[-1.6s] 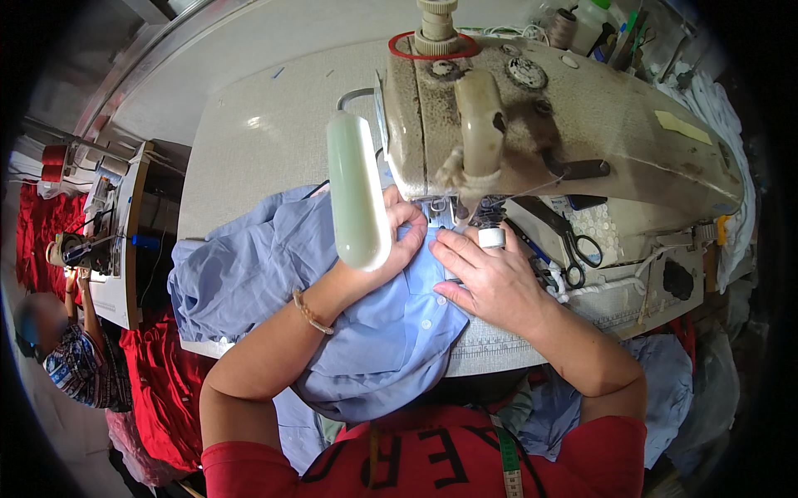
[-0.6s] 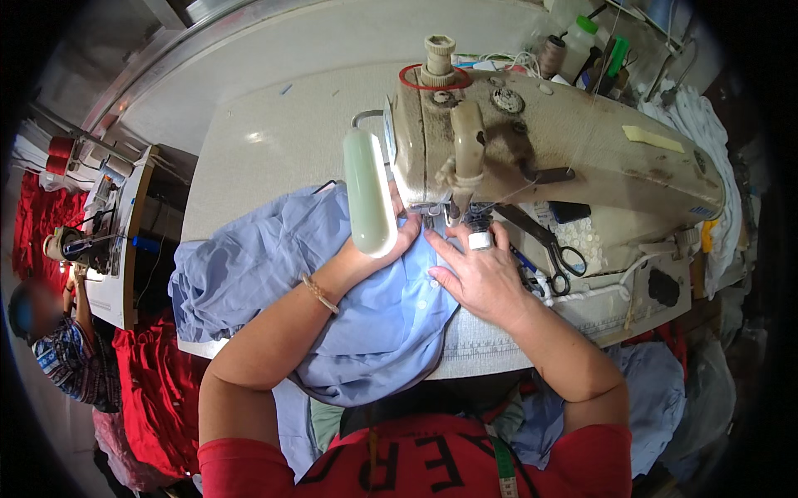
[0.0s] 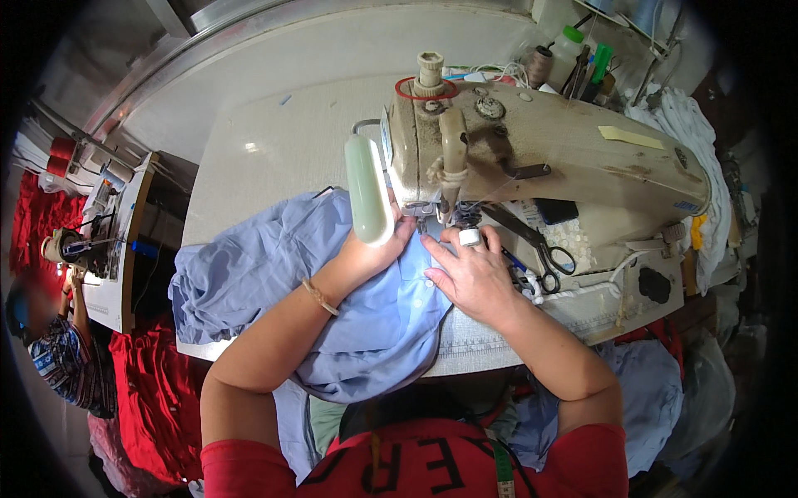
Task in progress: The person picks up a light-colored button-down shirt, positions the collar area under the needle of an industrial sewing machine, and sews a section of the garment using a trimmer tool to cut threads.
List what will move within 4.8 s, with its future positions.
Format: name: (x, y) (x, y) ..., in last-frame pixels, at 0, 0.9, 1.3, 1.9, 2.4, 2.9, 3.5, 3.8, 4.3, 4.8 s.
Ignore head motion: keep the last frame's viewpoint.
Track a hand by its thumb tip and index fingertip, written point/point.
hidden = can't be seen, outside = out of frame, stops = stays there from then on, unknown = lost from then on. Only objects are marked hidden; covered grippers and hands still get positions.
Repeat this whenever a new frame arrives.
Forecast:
left hand: (407, 229)/(409, 207) (423, 279)/(420, 237) (423, 275)/(421, 234) (424, 273)/(419, 232) (424, 271)/(419, 231) (424, 274)/(420, 235) (425, 276)/(422, 238) (425, 270)/(420, 232) (426, 269)/(418, 234) (446, 314)/(436, 263)
right hand: (428, 273)/(428, 240) (434, 271)/(431, 238) (455, 281)/(449, 260) (621, 258)/(639, 235) (622, 258)/(637, 237) (618, 258)/(623, 241) (619, 259)/(641, 235) (623, 257)/(643, 233) (708, 152)/(716, 140) (695, 158)/(689, 153)

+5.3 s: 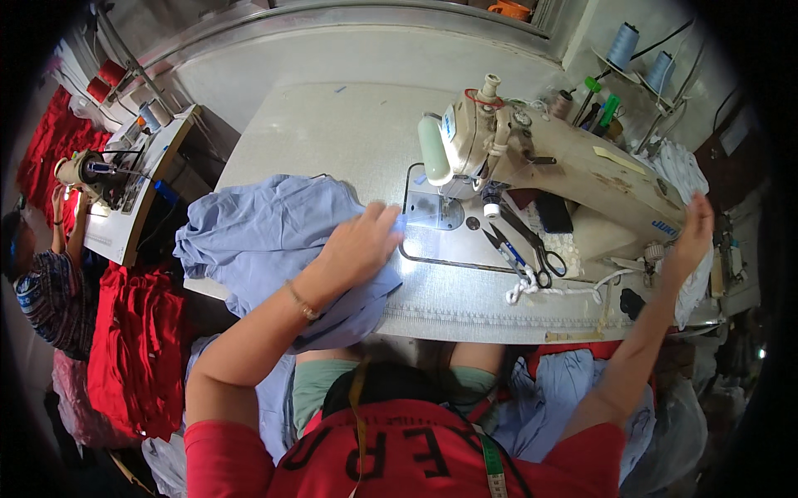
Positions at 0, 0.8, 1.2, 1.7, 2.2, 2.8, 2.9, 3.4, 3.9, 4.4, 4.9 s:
light blue button-down shirt: (289, 251) (289, 252) (286, 252) (285, 255) (296, 237) (293, 239) (291, 240) (286, 245) (291, 242) stops
blue-handled thread snips: (505, 247) (446, 243) (421, 235) (432, 223) (432, 207) (433, 205) (433, 204) (431, 206) stops
left hand: (398, 244)/(395, 214) (397, 227)/(393, 222) (399, 230)/(396, 224) (399, 233)/(399, 223) (416, 215)/(414, 209) (423, 219)/(419, 211) (423, 220)/(420, 210) (414, 219)/(412, 206) (413, 214)/(409, 204) (415, 212)/(411, 209) (414, 221)/(409, 218)
right hand: (685, 204)/(682, 195) (455, 248)/(453, 237) (423, 244)/(436, 233) (433, 232)/(447, 225) (417, 223)/(418, 206) (415, 225)/(416, 195) (413, 224)/(416, 195) (411, 224)/(416, 195) (412, 224)/(416, 197) (414, 221)/(413, 211) (419, 217)/(417, 213)

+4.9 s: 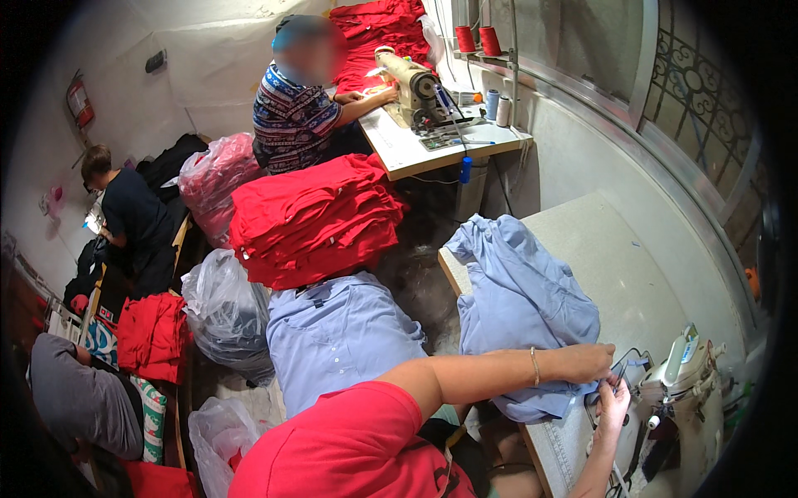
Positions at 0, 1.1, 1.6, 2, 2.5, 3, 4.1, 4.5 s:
light blue button-down shirt: (526, 309) (526, 320) (526, 320) (526, 320) (527, 317) (524, 312) (538, 321) (540, 320)
blue-handled thread snips: (614, 382) (615, 389) (615, 386) (612, 382) (614, 385) (611, 385) (598, 389) (597, 386)
left hand: (602, 381)/(599, 376) (542, 462)/(577, 387) (560, 469)/(585, 411) (673, 253)/(666, 262) (595, 388)/(588, 375) (604, 377)/(591, 373) (588, 371)/(584, 371) (589, 372)/(582, 375)
right hand: (604, 381)/(604, 378) (604, 382)/(606, 380) (602, 382)/(605, 379) (601, 378)/(604, 377) (602, 378)/(604, 377) (600, 380)/(601, 376) (591, 397)/(603, 395) (591, 396)/(602, 396)

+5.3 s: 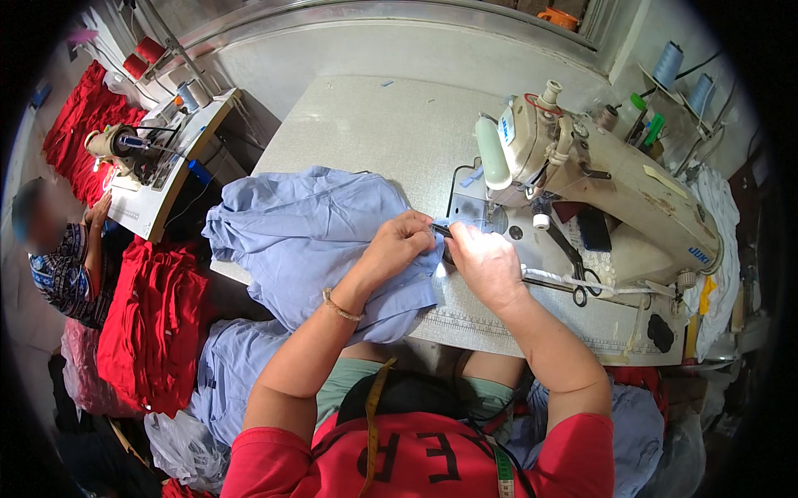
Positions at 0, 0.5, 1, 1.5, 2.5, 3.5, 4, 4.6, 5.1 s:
light blue button-down shirt: (319, 245) (322, 246) (324, 249) (320, 249) (318, 246) (307, 256) (278, 272) (283, 270) (288, 269)
blue-handled thread snips: (444, 232) (459, 224) (466, 222) (457, 227) (446, 235) (452, 227) (459, 224) (458, 232) (450, 232)
left hand: (428, 239)/(429, 249) (426, 226)/(433, 234) (433, 248)/(433, 228) (428, 233)/(427, 236) (425, 230)/(430, 232) (401, 212)/(405, 214) (415, 207)/(407, 210) (456, 236)/(449, 241) (432, 231)/(437, 240)
right hand: (450, 243)/(459, 237) (445, 234)/(451, 215) (448, 237)/(449, 210) (444, 240)/(450, 220) (440, 243)/(449, 238) (441, 241)/(447, 214) (452, 235)/(456, 213) (452, 236)/(453, 208) (451, 239)/(450, 215)

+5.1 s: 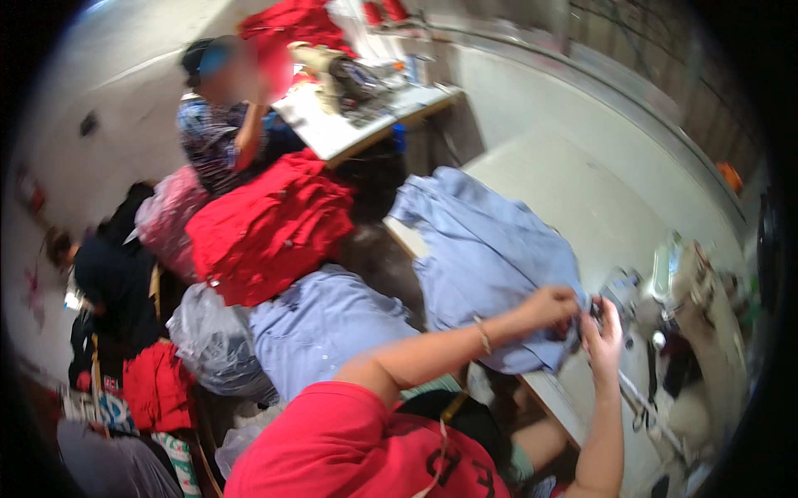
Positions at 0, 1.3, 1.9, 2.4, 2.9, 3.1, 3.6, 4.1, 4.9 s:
blue-handled thread snips: (596, 311) (586, 322) (586, 311) (598, 320) (607, 328) (611, 333) (620, 347) stops
left hand: (577, 304)/(575, 313) (568, 307)/(573, 305) (569, 311)/(573, 313) (568, 310)/(573, 309) (532, 241)/(532, 247) (520, 225)/(522, 230) (528, 239)/(531, 232) (488, 284)/(501, 272) (529, 341)/(537, 318)
right hand: (586, 319)/(594, 300) (569, 323)/(565, 323) (578, 314)/(573, 328) (584, 312)/(577, 329) (611, 344)/(612, 326) (596, 348)/(604, 326) (536, 303)/(544, 276) (554, 338)/(562, 303) (539, 343)/(551, 298)

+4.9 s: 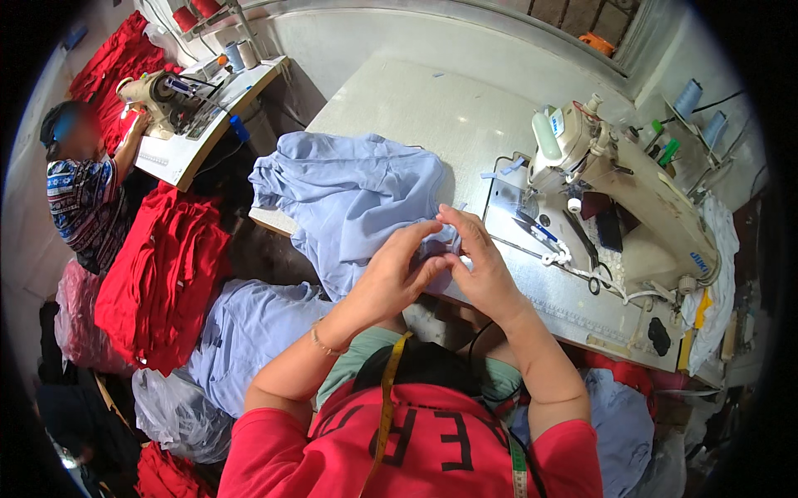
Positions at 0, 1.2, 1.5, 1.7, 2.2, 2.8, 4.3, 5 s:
light blue button-down shirt: (355, 209) (369, 205) (376, 212) (374, 215) (361, 205) stops
left hand: (441, 264)/(437, 237) (447, 262)/(452, 237) (470, 283)/(465, 265) (465, 271)/(458, 254) (451, 225)/(456, 230) (454, 241)/(458, 244) (445, 246)/(451, 247) (441, 252)/(446, 251)
right hand: (452, 260)/(442, 212) (480, 253)/(486, 217) (474, 260)/(484, 227) (468, 268)/(479, 231) (487, 223)/(484, 195) (464, 230)/(459, 223) (453, 247)/(454, 242) (461, 246)/(454, 251)

